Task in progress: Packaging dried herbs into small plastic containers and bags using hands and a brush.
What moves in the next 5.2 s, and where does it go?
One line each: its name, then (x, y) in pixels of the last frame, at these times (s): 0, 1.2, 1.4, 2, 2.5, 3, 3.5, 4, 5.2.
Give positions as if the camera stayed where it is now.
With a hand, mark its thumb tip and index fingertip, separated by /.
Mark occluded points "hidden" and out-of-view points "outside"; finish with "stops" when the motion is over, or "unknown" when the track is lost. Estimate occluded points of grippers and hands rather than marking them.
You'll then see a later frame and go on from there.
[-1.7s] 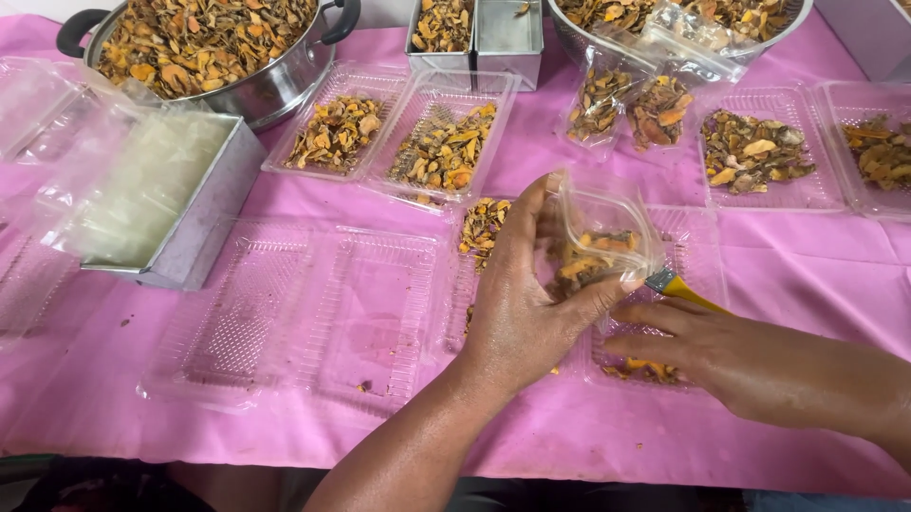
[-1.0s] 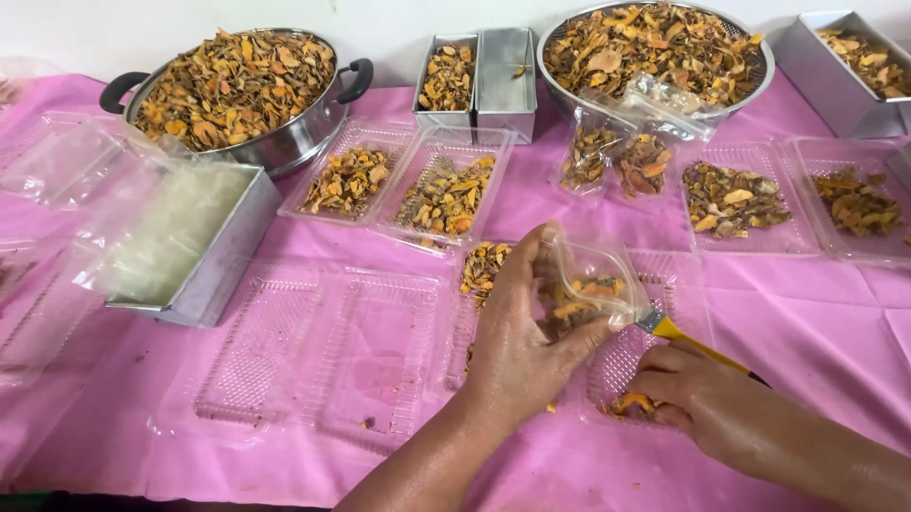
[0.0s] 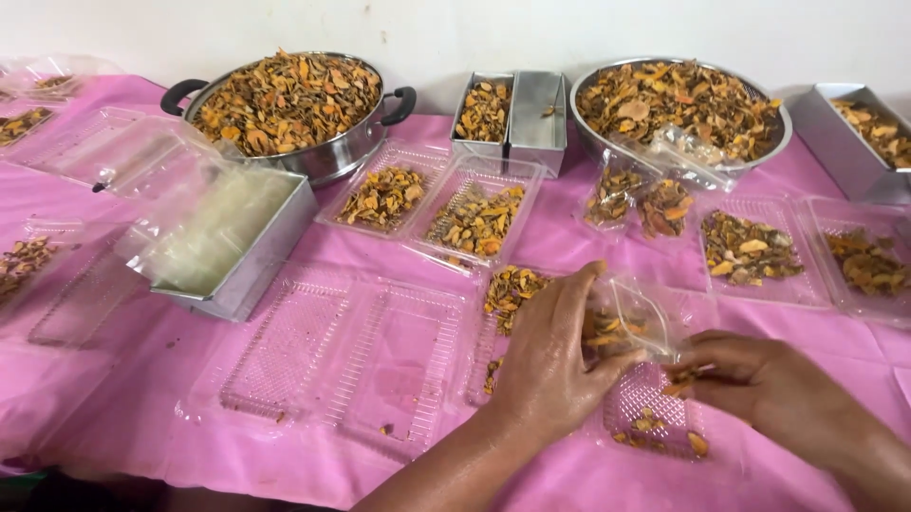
small clear zip bag of dried herbs: (621, 324) (614, 323) (619, 326) (595, 307) (591, 307) (597, 312) (614, 327) (615, 320) (618, 328)
left hand: (645, 357)/(598, 269) (622, 355)/(581, 271) (631, 360)/(590, 275) (630, 339)/(570, 253) (622, 337)/(564, 254) (630, 346)/(574, 257) (641, 363)/(595, 271) (640, 359)/(591, 269) (646, 358)/(600, 276)
right hand: (684, 390)/(661, 368) (663, 305)/(633, 278) (662, 300)/(634, 276) (733, 442)/(614, 432) (691, 451)/(642, 451) (687, 415)/(693, 417) (638, 307)/(622, 297) (701, 355)/(688, 358) (655, 306)/(643, 295)

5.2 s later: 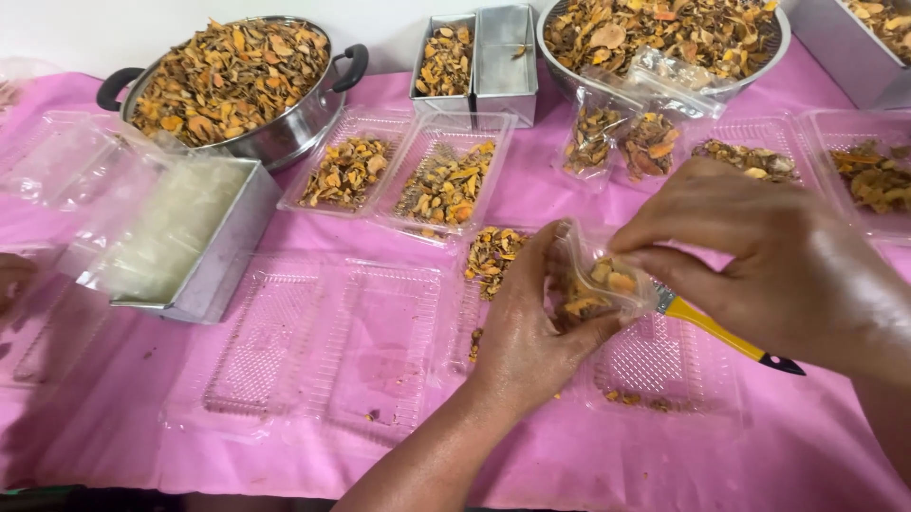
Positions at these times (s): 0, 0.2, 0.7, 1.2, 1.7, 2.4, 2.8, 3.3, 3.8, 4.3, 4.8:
small clear zip bag of dried herbs: (598, 284) (602, 286) (593, 276) (593, 273) (597, 281) (668, 238) (672, 196) (645, 219) (628, 221) (630, 232) (648, 229)
left hand: (628, 315)/(576, 229) (631, 320)/(577, 229) (621, 311)/(567, 220) (620, 311)/(564, 219) (642, 313)/(584, 233) (685, 246)/(655, 199) (639, 159)/(664, 138) (630, 195)/(647, 174) (614, 182)/(627, 168) (614, 191)/(626, 178) (624, 199)/(625, 178)
right hand: (631, 259)/(617, 249) (649, 245)/(626, 231) (623, 396)/(615, 410) (645, 380)/(633, 393) (623, 257)/(595, 253) (714, 215)/(681, 217) (728, 186)/(691, 184) (680, 209)/(661, 229) (664, 226)/(659, 227) (654, 243)/(637, 255) (669, 199)/(650, 210)

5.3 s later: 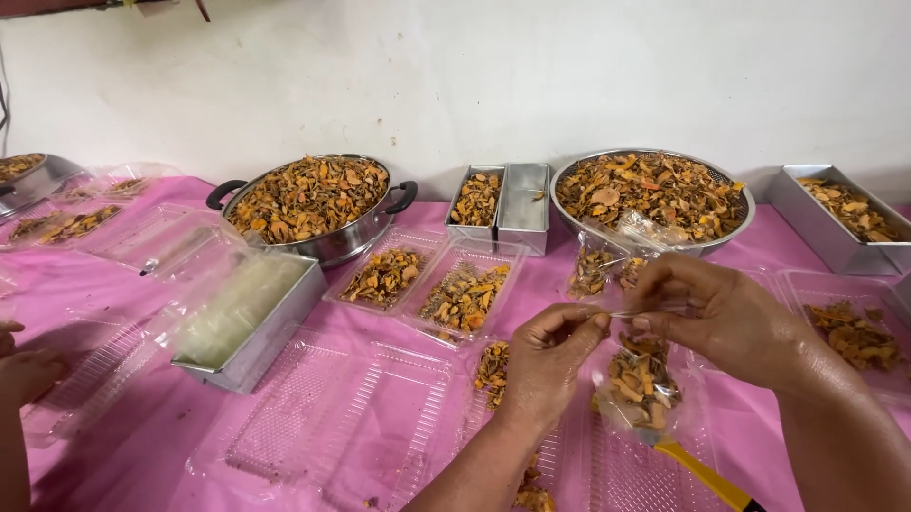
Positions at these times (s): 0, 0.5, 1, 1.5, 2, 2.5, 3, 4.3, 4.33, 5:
small clear zip bag of dried herbs: (639, 377) (627, 377) (625, 374) (619, 368) (606, 364) (604, 352) (604, 333) (605, 261) (605, 262) (652, 289)
empty clear clamshell container: (332, 420) (332, 420) (332, 420) (332, 420) (332, 420) (332, 420) (332, 420) (332, 420) (332, 420) (315, 453)
left hand: (604, 330)/(605, 315) (612, 339)/(611, 333) (610, 329)/(612, 321) (597, 322)/(595, 322) (598, 323)/(596, 318) (583, 315)/(579, 315) (575, 310)/(577, 296) (571, 315)/(567, 302) (571, 314)/(567, 304) (543, 380)/(559, 354)
right hand: (635, 326)/(631, 309) (633, 334)/(623, 333) (624, 330)/(626, 332) (630, 312)/(635, 324) (610, 326)/(602, 315) (644, 307)/(634, 301) (649, 298)/(639, 285) (670, 272)/(665, 254) (669, 272)/(663, 255) (701, 275)/(691, 271)

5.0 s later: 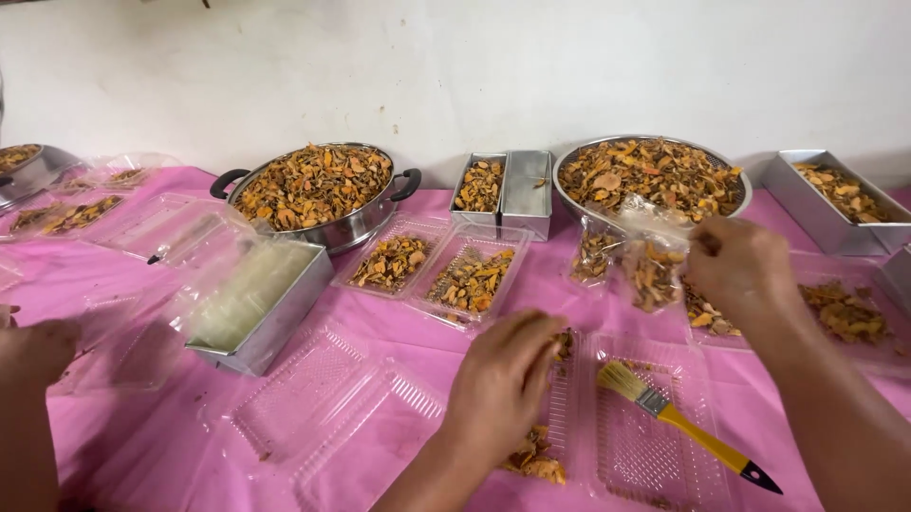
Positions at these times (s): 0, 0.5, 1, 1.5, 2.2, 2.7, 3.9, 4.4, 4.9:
small clear zip bag of dried herbs: (652, 265) (642, 264) (637, 267) stops
yellow-handled brush: (683, 422) (683, 422) (683, 422) (683, 422) (672, 408) (727, 432) (747, 408) (759, 494) outside
clear clamshell container with dried herbs: (584, 415) (584, 415) (584, 415) (584, 415) (590, 410) (628, 436) (640, 457) (676, 467) (631, 458)
empty clear clamshell container: (335, 420) (336, 416) (336, 424) (303, 409) (338, 420) stops
left hand: (551, 345)/(566, 321) (528, 363)/(558, 342) (551, 401)/(546, 399) (518, 392)/(511, 375) (506, 511)/(522, 486) outside outside outside outside
right hand: (699, 250)/(689, 246) (667, 272)/(672, 254) (660, 283)/(665, 268) (676, 301)/(686, 252) (699, 482)/(682, 445) (777, 480)/(746, 451) (796, 448)/(741, 427) unknown

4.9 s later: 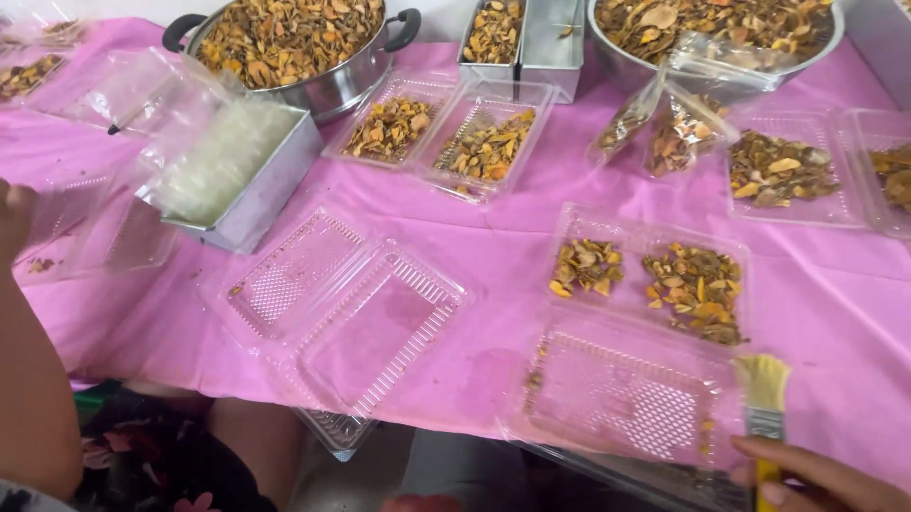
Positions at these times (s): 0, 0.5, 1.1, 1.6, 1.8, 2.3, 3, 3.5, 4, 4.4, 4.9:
yellow-handled brush: (766, 448) (773, 424) (775, 270) (776, 360) (741, 401) (826, 348) (783, 391) (805, 363) (743, 361) (805, 395) (835, 350)
clear clamshell container with dried herbs: (638, 334) (611, 318) (604, 326) (625, 313) (629, 309) (634, 298) (642, 300) (648, 301) (636, 296) stops
left hand: (296, 428)/(315, 402) (145, 191)/(165, 177) (597, 478)/(661, 434) (503, 410)/(542, 376) (538, 450)/(569, 394) (629, 422)/(660, 402) (619, 401)/(644, 389) (617, 402)/(644, 392) (623, 398)/(648, 391) (620, 392)/(635, 387) (667, 360)/(665, 367)
right hand: (767, 497)/(734, 443) (840, 467)/(813, 428) (788, 314)/(743, 283) (762, 406)/(765, 391) (724, 442)/(740, 436) (890, 429)/(823, 381) (877, 449)/(810, 407) (875, 412)/(835, 390) (812, 403)/(754, 367) (888, 439)/(836, 414) (878, 383)/(857, 362)

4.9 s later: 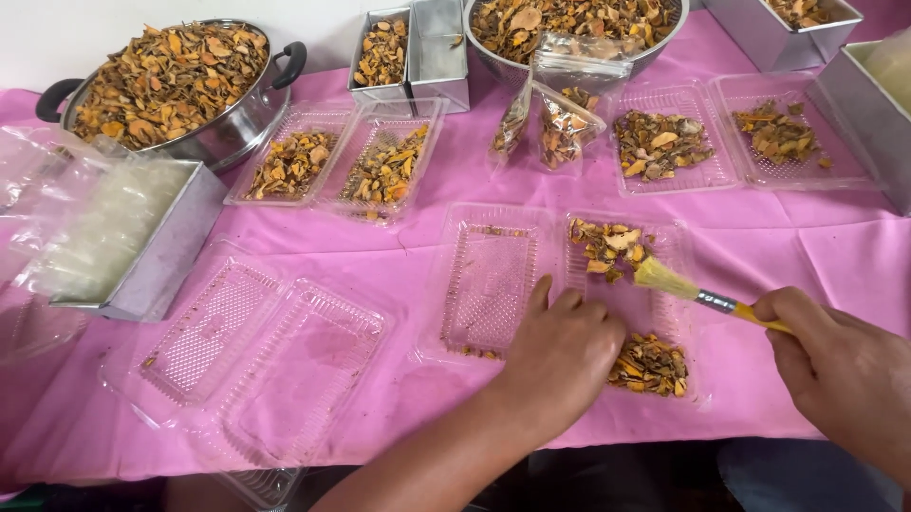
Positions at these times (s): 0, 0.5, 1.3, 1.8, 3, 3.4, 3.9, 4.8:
yellow-handled brush: (740, 309) (761, 312) (808, 371) (751, 355) (866, 295) (858, 306) (867, 329) (828, 353)
orange dried herb slice: hidden hidden (604, 308) (593, 298) (596, 204) hidden hidden hidden
left hand: (598, 347)/(598, 355) (576, 341)/(610, 349) (600, 305)/(608, 302) (595, 298)/(591, 292) (599, 210)/(604, 209) (603, 215)/(609, 210) (609, 308)/(615, 315) (589, 341)/(604, 355)
right hand: (784, 331)/(764, 315) (795, 341)/(785, 325) (824, 407)/(803, 367) (753, 343)/(717, 336) outside/(859, 276) (910, 290)/(856, 287) outside/(870, 311) (873, 344)/(828, 332)

